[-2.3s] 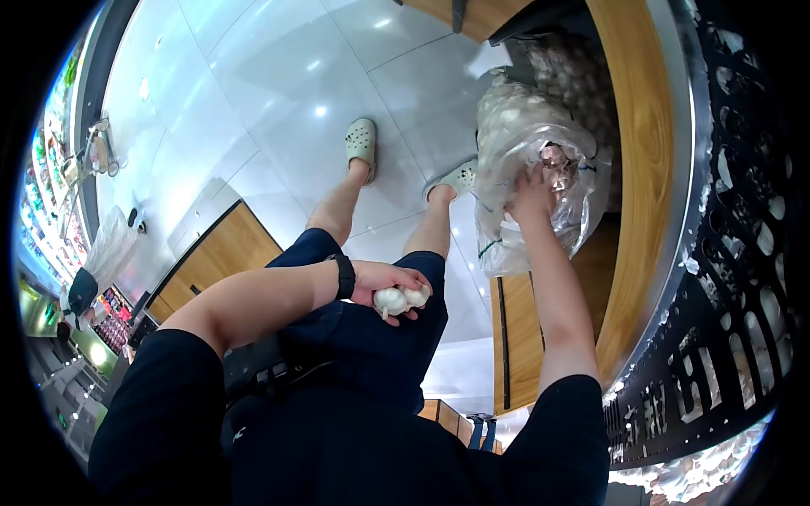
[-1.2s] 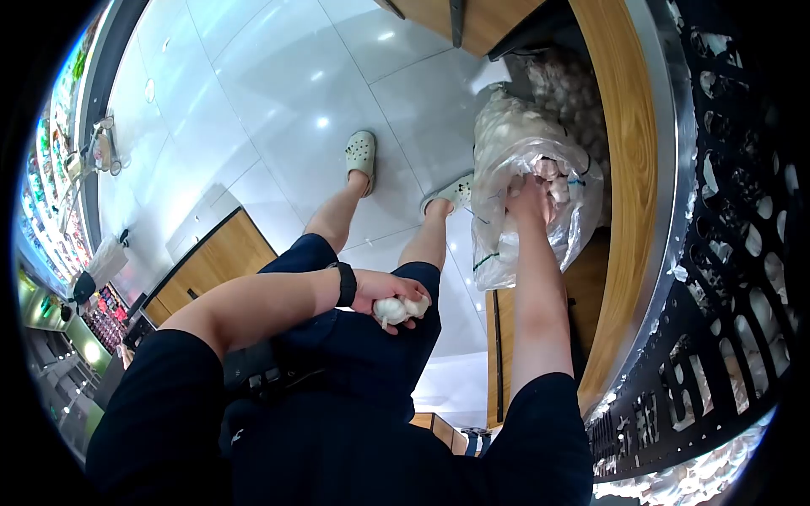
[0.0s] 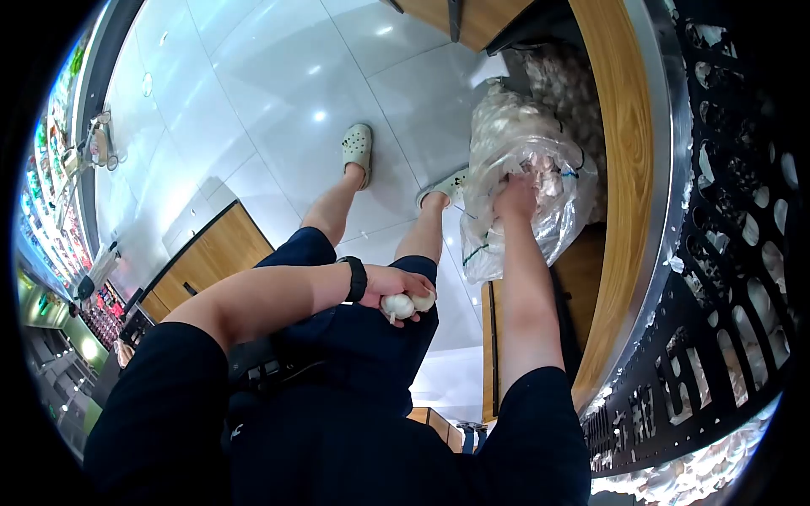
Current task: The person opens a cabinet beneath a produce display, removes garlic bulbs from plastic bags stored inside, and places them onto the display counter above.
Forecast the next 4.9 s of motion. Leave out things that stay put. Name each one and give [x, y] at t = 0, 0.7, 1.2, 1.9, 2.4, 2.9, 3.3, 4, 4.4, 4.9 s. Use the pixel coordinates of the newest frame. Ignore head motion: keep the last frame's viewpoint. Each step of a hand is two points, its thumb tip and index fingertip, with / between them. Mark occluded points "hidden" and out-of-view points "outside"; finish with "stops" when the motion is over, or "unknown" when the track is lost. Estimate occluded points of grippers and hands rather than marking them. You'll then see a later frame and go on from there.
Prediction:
clear plastic bag of garlic: [529, 180] [529, 180] [529, 180] [529, 180] [529, 180] [529, 180] [529, 180] [529, 180] [528, 202] [525, 233]
handful of garlic bulbs: [406, 304] [404, 298] [405, 295] [390, 285] [390, 282] hidden hidden hidden hidden hidden
handful of garlic bulbs: hidden hidden hidden hidden [541, 186] [492, 415] outside hidden hidden hidden
left hand: [429, 296]/[434, 298] [424, 288]/[430, 289] [427, 285]/[434, 287] [411, 277]/[418, 277] [412, 269]/[421, 269] unknown
right hand: [503, 192]/[513, 178] [500, 162]/[525, 152] [486, 172]/[513, 157] [495, 174]/[516, 160] [519, 185]/[540, 184] [483, 419]/[512, 398] outside/[603, 504] unknown

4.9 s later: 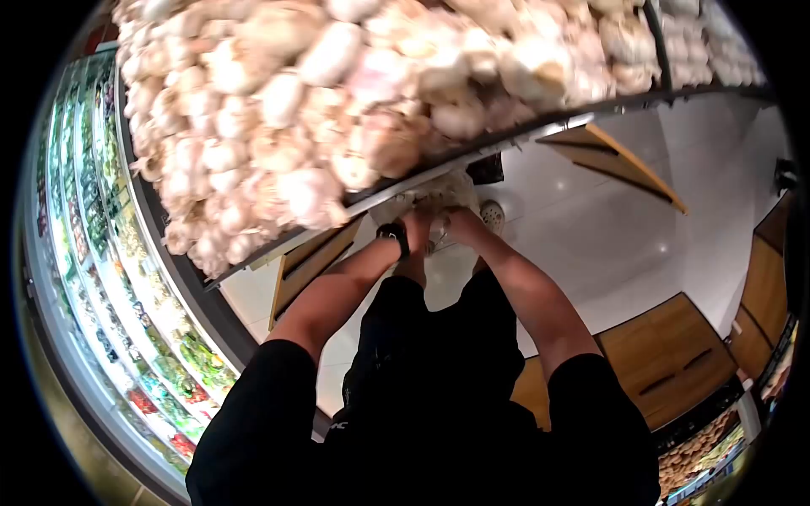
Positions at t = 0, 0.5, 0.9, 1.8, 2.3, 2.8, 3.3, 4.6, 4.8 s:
clear plastic bag of garlic: [430, 202] [427, 185] [427, 192] stops
left hand: [429, 234]/[434, 226] [421, 171]/[421, 161] [426, 169]/[426, 160] [427, 183]/[428, 173] [423, 184]/[422, 172] [417, 194]/[415, 181] [431, 184]/[429, 171] [428, 175]/[423, 163] [429, 173]/[424, 160]
right hand: [445, 224]/[439, 215] [442, 175]/[440, 163] [442, 174]/[442, 165] [444, 186]/[443, 184] [441, 186]/[440, 182] [423, 200]/[421, 193] [424, 195]/[428, 189] [436, 190]/[435, 183] [436, 189]/[435, 182]

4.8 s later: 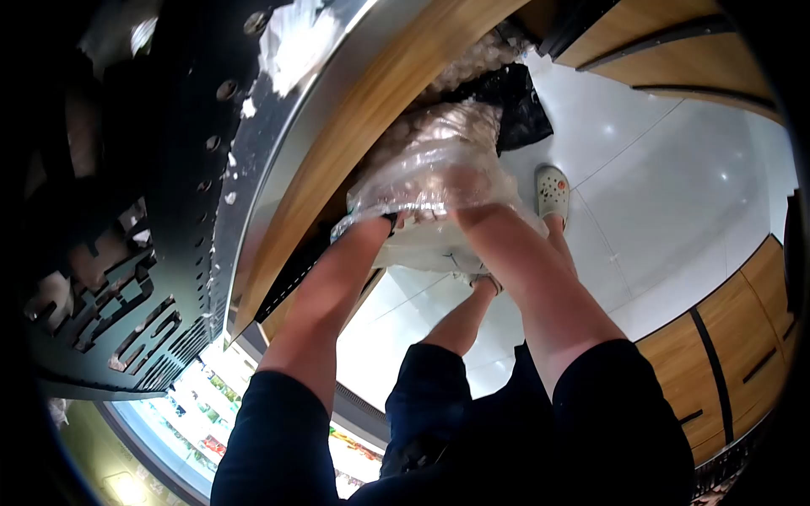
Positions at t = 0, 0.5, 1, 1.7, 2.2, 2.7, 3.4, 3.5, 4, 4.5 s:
handful of garlic bulbs: hidden hidden hidden [464, 182] [517, 282] hidden hidden hidden hidden hidden
large garlic bulbs: hidden hidden hidden hidden [414, 241] [394, 394] hidden hidden hidden hidden
left hand: [427, 149]/[415, 132] [445, 160]/[434, 144] [437, 151]/[424, 135] [437, 201]/[426, 185] [438, 224]/[428, 200] [422, 414]/[428, 370] unknown
right hand: [441, 173]/[437, 161] [450, 174]/[445, 161] [452, 177]/[442, 163] [453, 186]/[441, 158] [525, 284]/[500, 245] unknown

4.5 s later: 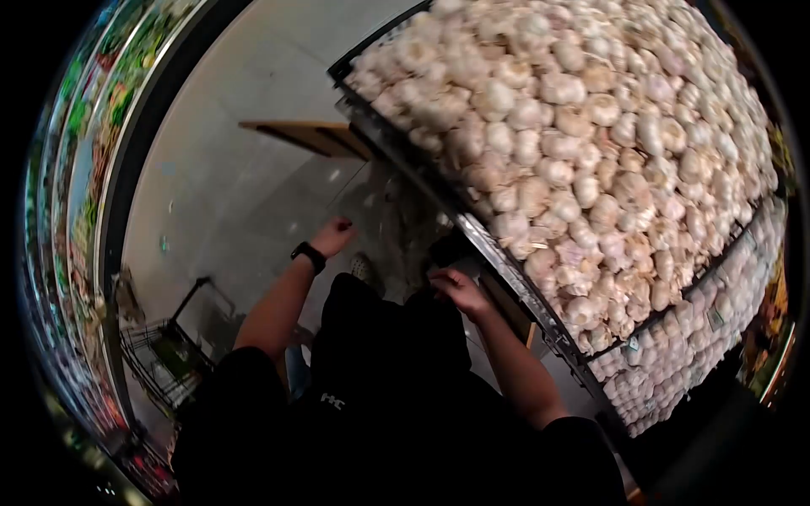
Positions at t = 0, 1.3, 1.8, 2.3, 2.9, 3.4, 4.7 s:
clear plastic bag of garlic: [408, 228] [413, 211] [419, 206] [413, 211] [407, 214] [406, 213] [402, 224]
left hand: [354, 227]/[349, 223] [360, 216]/[368, 215] [389, 238]/[386, 227] [411, 224]/[413, 225] [404, 223]/[402, 227] [410, 238]/[403, 233] [420, 248]/[416, 245]
right hand: [434, 283]/[429, 276] [417, 225]/[427, 212] [410, 219]/[413, 214] [415, 188]/[420, 178] [425, 194]/[428, 183] [429, 219]/[433, 211] [440, 246]/[442, 232]

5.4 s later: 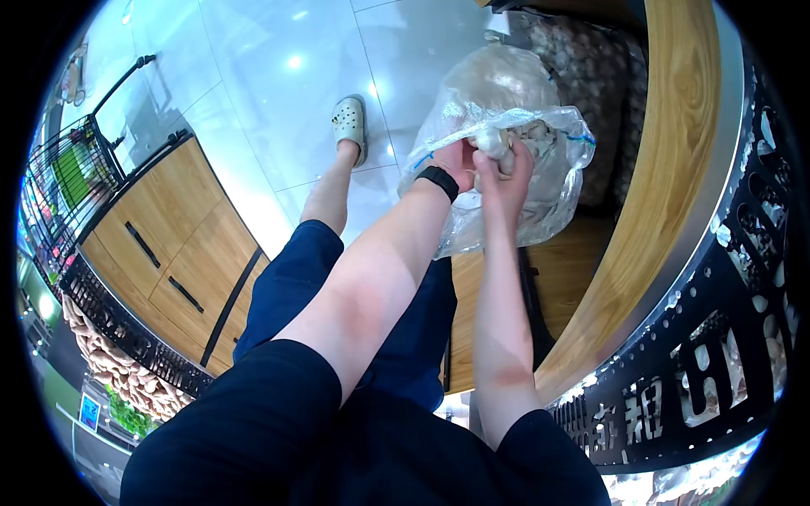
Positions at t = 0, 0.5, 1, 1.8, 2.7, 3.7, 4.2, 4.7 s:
handful of garlic bulbs: [492, 149] [480, 160] [465, 211] [446, 251] [448, 254] [444, 263] [427, 269] outside
left hand: [464, 107]/[493, 120] [470, 109]/[503, 126] [463, 158]/[492, 202] [451, 199]/[476, 244] [459, 204]/[480, 249] [458, 220]/[476, 256] [433, 218]/[459, 257] outside
right hand: [476, 153]/[509, 136] [503, 155]/[515, 129] [473, 134]/[491, 117] [471, 171]/[478, 136] [488, 168]/[487, 147] [467, 136]/[492, 116] [480, 129]/[493, 120] [491, 505]/[538, 474]

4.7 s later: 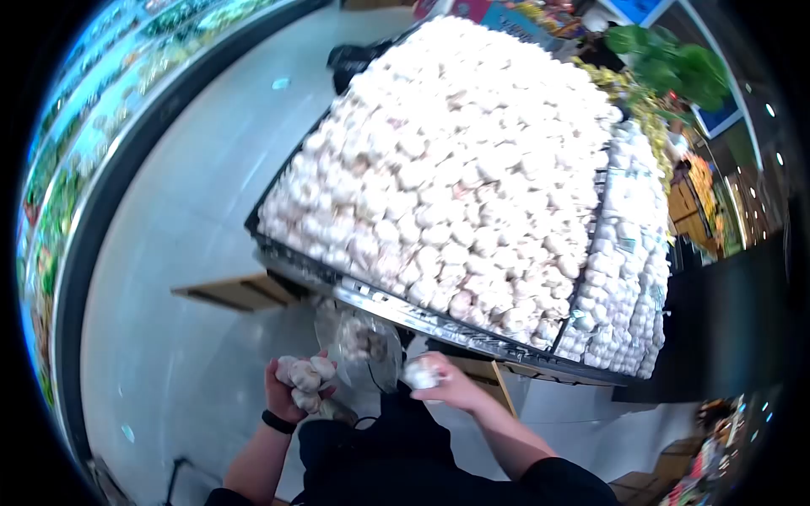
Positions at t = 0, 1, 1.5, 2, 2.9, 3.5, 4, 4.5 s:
clear plastic bag of garlic: [358, 342] [358, 342] [358, 342] [358, 342] [345, 329] stops
handful of garlic bulbs: [305, 378] [531, 202] hidden hidden hidden hidden hidden hidden
white garlic bulbs: [421, 374] [552, 198] hidden hidden hidden hidden hidden hidden
left hand: [271, 358]/[312, 355] [526, 161]/[534, 174] [570, 177]/[568, 169] [327, 356]/[322, 351] [294, 333]/[292, 332] stops
right hand: [413, 397]/[413, 367] [561, 196]/[540, 181] [594, 188]/[577, 173] [377, 371]/[373, 368] [330, 345]/[319, 332] [344, 344]/[338, 341] [356, 355]/[349, 350] [375, 357]/[371, 352]

